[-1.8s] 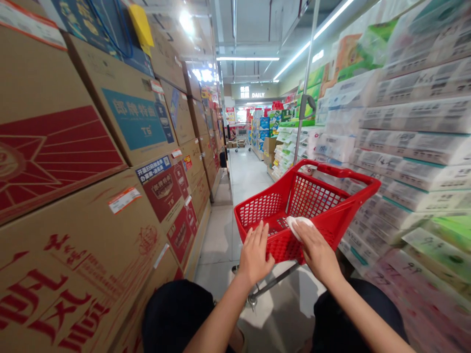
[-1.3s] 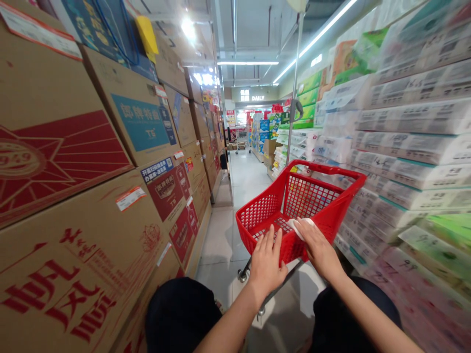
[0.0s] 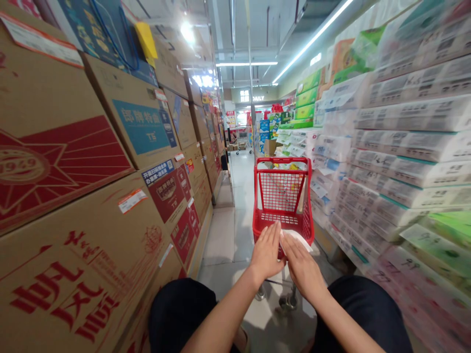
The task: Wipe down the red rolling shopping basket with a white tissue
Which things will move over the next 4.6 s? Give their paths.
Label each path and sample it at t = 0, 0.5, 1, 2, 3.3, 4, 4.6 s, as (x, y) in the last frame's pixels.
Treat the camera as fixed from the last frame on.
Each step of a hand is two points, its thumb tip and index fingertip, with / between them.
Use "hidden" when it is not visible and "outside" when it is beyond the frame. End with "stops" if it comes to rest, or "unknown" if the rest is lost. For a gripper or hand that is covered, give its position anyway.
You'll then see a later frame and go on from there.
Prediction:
red rolling shopping basket: (283, 208) (284, 206) (287, 208) (286, 209) (288, 213) (292, 214) (293, 214)
white tissue: (295, 240) (300, 239) (316, 246) (315, 231) (308, 228) (298, 223) (331, 239)
left hand: (281, 257)/(282, 225) (284, 253)/(286, 223) (276, 244)/(285, 218) (281, 234)/(289, 213) (277, 232)/(285, 212) stops
right hand: (295, 259)/(282, 237) (302, 257)/(290, 235) (320, 267)/(307, 242) (312, 249)/(302, 226) (307, 240)/(295, 218) (298, 235)/(288, 215) (332, 255)/(322, 231)

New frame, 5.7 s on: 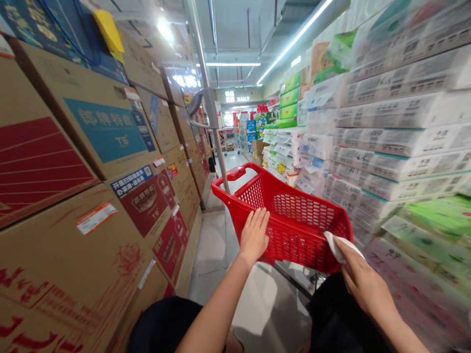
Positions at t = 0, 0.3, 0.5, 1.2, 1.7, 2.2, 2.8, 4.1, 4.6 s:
red rolling shopping basket: (280, 218) (281, 217) (279, 217) (275, 217) (266, 213) (260, 214) (256, 210) (249, 210) (254, 211)
white tissue: (341, 248) (329, 243) (303, 233) (327, 251) (294, 248) (321, 218) (296, 240) (273, 241) (262, 244)
left hand: (264, 235)/(270, 213) (266, 235)/(269, 213) (264, 235)/(268, 213) (282, 246)/(281, 218) (273, 255)/(281, 229) (267, 255)/(275, 231) (268, 252)/(272, 225) (264, 244)/(261, 221) (243, 239)/(244, 220)
right hand: (342, 263)/(334, 238) (328, 257)/(318, 232) (304, 248)/(291, 224) (328, 265)/(317, 239) (303, 268)/(288, 246) (331, 233)/(323, 214) (299, 256)/(284, 239) (283, 251)/(271, 237) (282, 253)/(261, 241)

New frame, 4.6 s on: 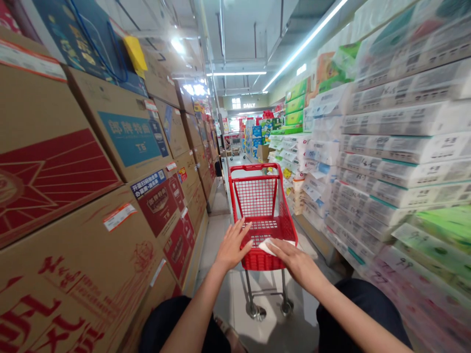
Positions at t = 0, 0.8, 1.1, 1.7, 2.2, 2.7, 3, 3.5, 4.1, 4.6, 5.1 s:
red rolling shopping basket: (261, 215) (259, 213) (258, 213) (255, 217) (252, 209) (252, 209) (250, 213) (248, 213) (249, 211) (253, 214) (262, 216)
white tissue: (269, 247) (267, 244) (274, 226) (253, 249) (249, 228) (257, 224) (269, 210) (246, 227) (249, 215) (277, 199) (294, 199)
left hand: (250, 242)/(251, 224) (257, 245)/(260, 230) (257, 246)/(262, 230) (238, 244)/(244, 229) (253, 242)/(244, 226) (250, 240)/(252, 228) (246, 246)/(251, 233) (226, 246)/(235, 233) (248, 239)/(246, 217) (247, 247)/(250, 222) (250, 250)/(253, 226)
right hand: (288, 257)/(268, 244) (282, 251)/(266, 240) (284, 230)/(273, 223) (269, 255)/(253, 246) (264, 235)/(250, 225) (265, 232)/(250, 224) (278, 218)/(265, 209) (260, 236)/(244, 224) (260, 222)/(247, 214) (286, 205)/(275, 198) (304, 207)/(293, 195)

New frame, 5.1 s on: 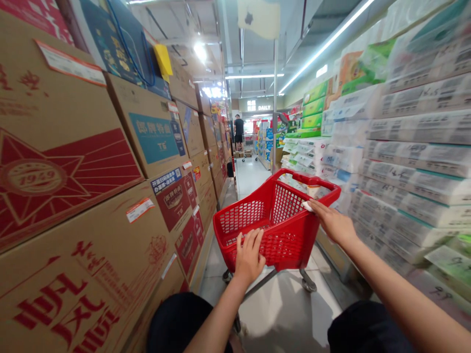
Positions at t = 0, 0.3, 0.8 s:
red rolling shopping basket: (274, 222) (279, 223) (282, 226)
white tissue: (308, 206) (289, 220) (322, 209)
right hand: (320, 215)/(308, 202) (303, 230)/(290, 216) (331, 223)/(321, 205)

